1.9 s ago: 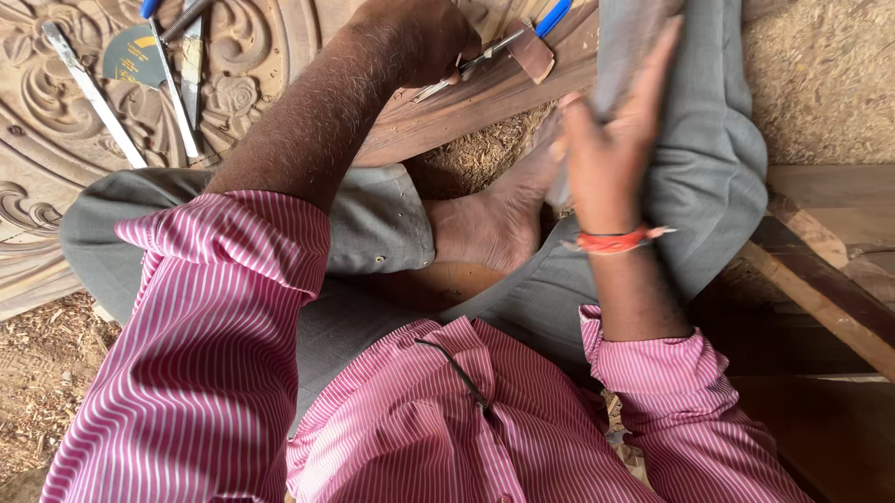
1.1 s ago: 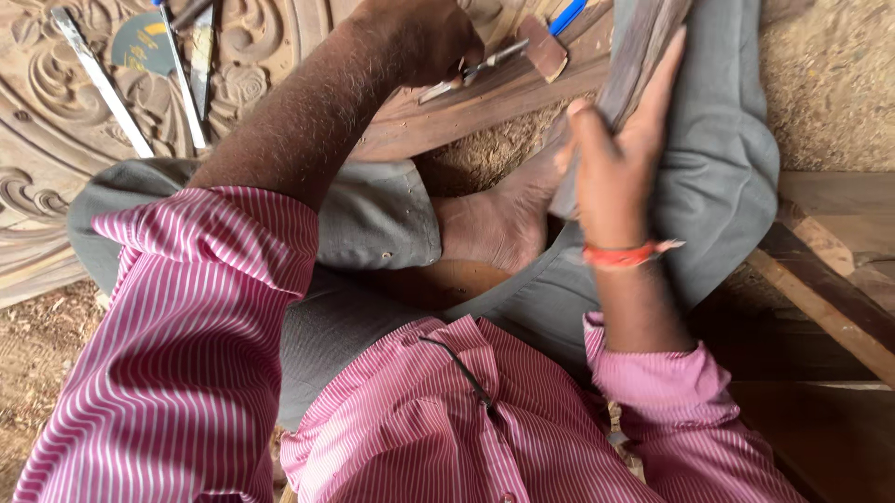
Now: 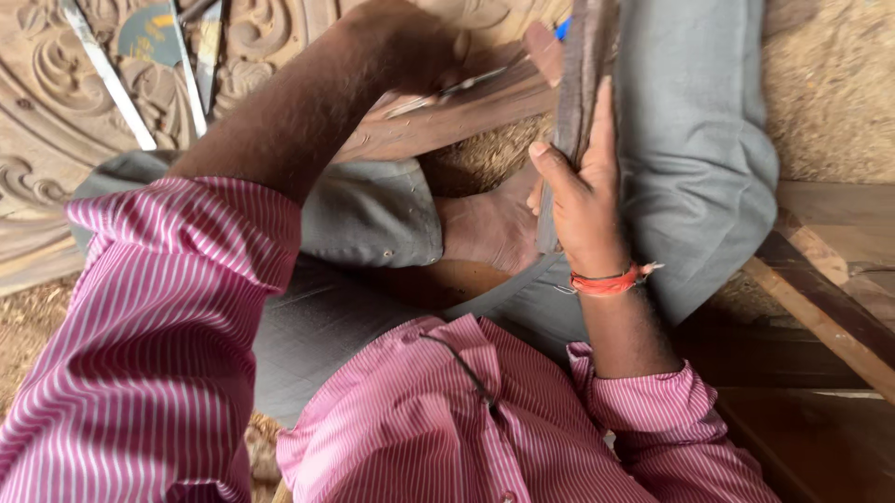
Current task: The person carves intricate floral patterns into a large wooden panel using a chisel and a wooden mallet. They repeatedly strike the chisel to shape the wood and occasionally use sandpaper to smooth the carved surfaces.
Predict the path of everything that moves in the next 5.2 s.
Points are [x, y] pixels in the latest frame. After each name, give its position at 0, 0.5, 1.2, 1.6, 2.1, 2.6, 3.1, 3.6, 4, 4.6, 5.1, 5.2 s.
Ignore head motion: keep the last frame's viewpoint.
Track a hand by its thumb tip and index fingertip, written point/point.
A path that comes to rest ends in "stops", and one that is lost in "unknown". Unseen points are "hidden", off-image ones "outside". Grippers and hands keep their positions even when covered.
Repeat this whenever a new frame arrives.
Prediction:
wooden club mallet: [579, 84] [624, 53] [587, 68] [537, 61] outside outside outside stops
thin dark metal chisel: [454, 89] [327, 83] [273, 71] [339, 82] [375, 64] [394, 60] [337, 49] [378, 22] [388, 34] [395, 17] [369, 41] [375, 41]
folded reddish-brown sandpaper: [544, 52] [544, 52] [544, 52] [544, 52] [544, 52] [544, 52] [521, 71] [500, 88] hidden hidden hidden hidden
left hand: [444, 90]/[435, 88] [323, 105]/[319, 99] [276, 124]/[267, 122] [332, 152]/[312, 140] [378, 132]/[352, 107] [379, 104]/[365, 84] [298, 107]/[304, 108] [328, 108]/[329, 105] [354, 127]/[344, 119] [366, 97]/[353, 83] [315, 114]/[303, 92] [309, 111]/[301, 91]
right hand: [536, 150]/[602, 77] [572, 124]/[652, 61] [543, 184]/[619, 114] [519, 176]/[581, 101] [552, 25]/outside outside [524, 87]/[518, 76] [483, 98]/[489, 88] [474, 91]/[480, 118] [476, 82]/[479, 90] [461, 91]/[464, 105] [476, 85]/[475, 102]

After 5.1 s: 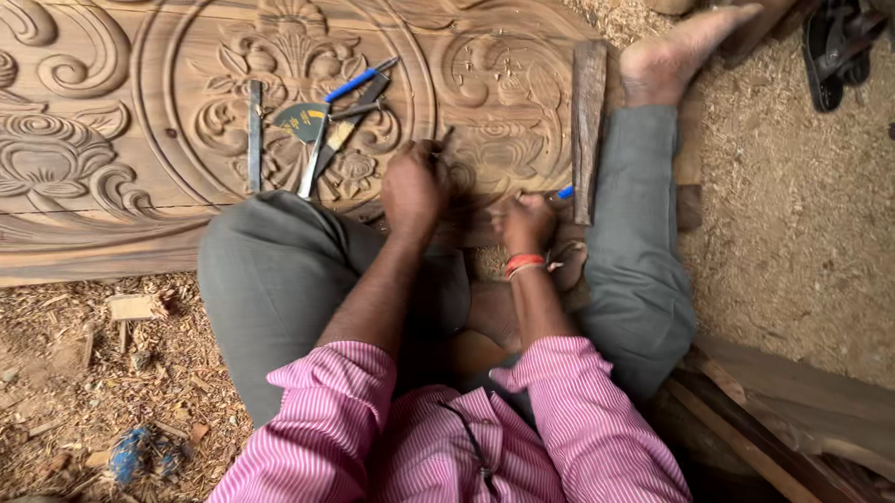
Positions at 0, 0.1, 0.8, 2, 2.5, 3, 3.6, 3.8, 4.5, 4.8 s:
thin dark metal chisel: [441, 145] [448, 147] [454, 147] [426, 159] stops
left hand: [437, 163]/[434, 148] [443, 159]/[441, 146] [448, 149]/[447, 136] [502, 235]/[512, 236] [500, 210]/[491, 206] [511, 215]/[497, 204] [499, 207]/[493, 187] [521, 189]/[517, 175] [567, 188]/[553, 183] [552, 201]/[537, 198]
right hand: [507, 197]/[507, 205] [517, 197]/[514, 207] [496, 193]/[499, 197] [516, 238]/[512, 232] [562, 232]/[562, 229] [555, 223]/[579, 212] [575, 223]/[593, 210] [590, 200]/[610, 182] [580, 195]/[603, 163] [576, 196]/[603, 161]

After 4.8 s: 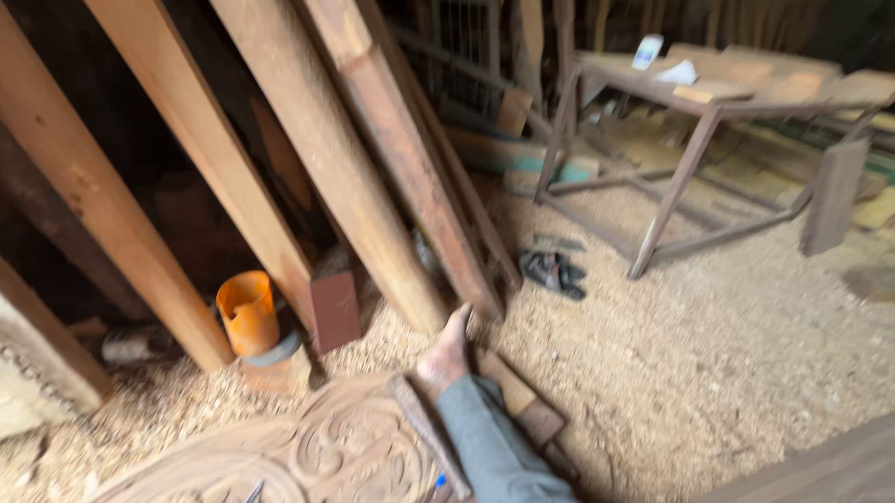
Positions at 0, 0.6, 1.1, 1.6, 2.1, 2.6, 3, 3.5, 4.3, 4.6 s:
left hand: [411, 479]/[403, 485] outside outside outside outside outside outside/[370, 502] outside/[366, 490] outside outside
right hand: [411, 464]/[410, 426] outside/[433, 499] outside/[431, 502] outside/[431, 502] outside outside/[427, 501] outside outside/[427, 502] outside outside

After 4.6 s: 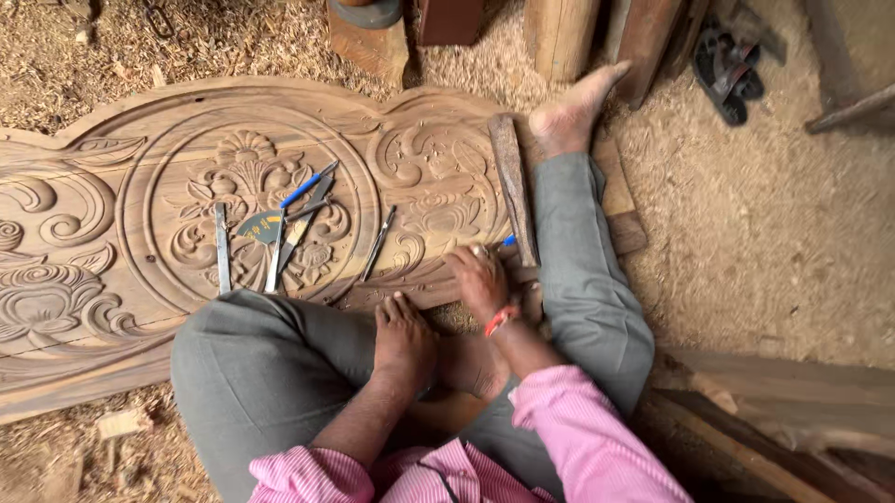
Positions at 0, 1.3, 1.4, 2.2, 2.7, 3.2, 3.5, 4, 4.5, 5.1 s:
left hand: [431, 336]/[407, 300] [424, 335]/[412, 307] [427, 334]/[414, 310] [430, 335]/[417, 306] [433, 331]/[418, 304] [430, 335]/[418, 310] [433, 333]/[418, 306] [431, 337]/[419, 310] stops
right hand: [457, 268]/[447, 256] [417, 285]/[405, 274] [436, 270]/[427, 261] [422, 275]/[420, 275] [459, 252]/[445, 246] [458, 253]/[446, 251] [440, 275]/[430, 275] [461, 256]/[448, 255] [468, 252]/[456, 250] [473, 255]/[461, 246]

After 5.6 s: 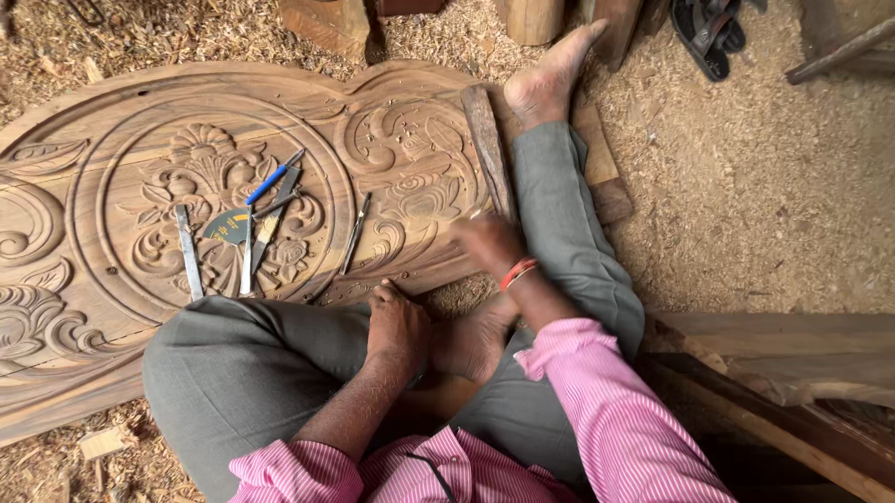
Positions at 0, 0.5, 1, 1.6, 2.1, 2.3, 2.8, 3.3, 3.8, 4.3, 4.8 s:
right hand: [464, 237]/[450, 238] [467, 240]/[452, 236] [488, 236]/[473, 229] [450, 255]/[442, 251] [463, 243]/[455, 240] [411, 267]/[405, 263] [444, 259]/[429, 254] [456, 244]/[448, 245] [472, 228]/[463, 224] [470, 240]/[456, 238] [460, 244]/[448, 244]

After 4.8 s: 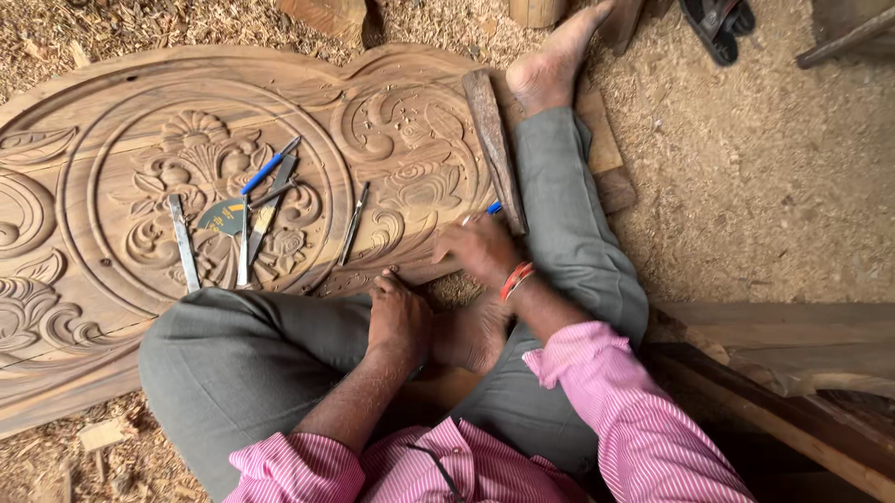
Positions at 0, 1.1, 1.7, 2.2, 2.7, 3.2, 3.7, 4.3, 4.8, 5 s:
folded reddish-brown sandpaper: hidden [438, 268] hidden hidden hidden hidden hidden hidden [259, 224] [262, 227]
left hand: [418, 318]/[400, 290] [413, 272]/[414, 278] [400, 229]/[393, 229] [403, 196]/[392, 195] [446, 186]/[446, 184] [437, 196]/[432, 189] [443, 198]/[442, 194] [322, 201]/[320, 206] [341, 225]/[321, 219] [348, 238]/[333, 236]
right hand: [458, 238]/[446, 237] [449, 264]/[435, 260] [454, 245]/[447, 245] [450, 232]/[442, 231] [455, 226]/[449, 226] [457, 227]/[452, 228] [456, 233]/[451, 230] [459, 234]/[454, 231] [477, 239]/[471, 241] [493, 235]/[490, 235]

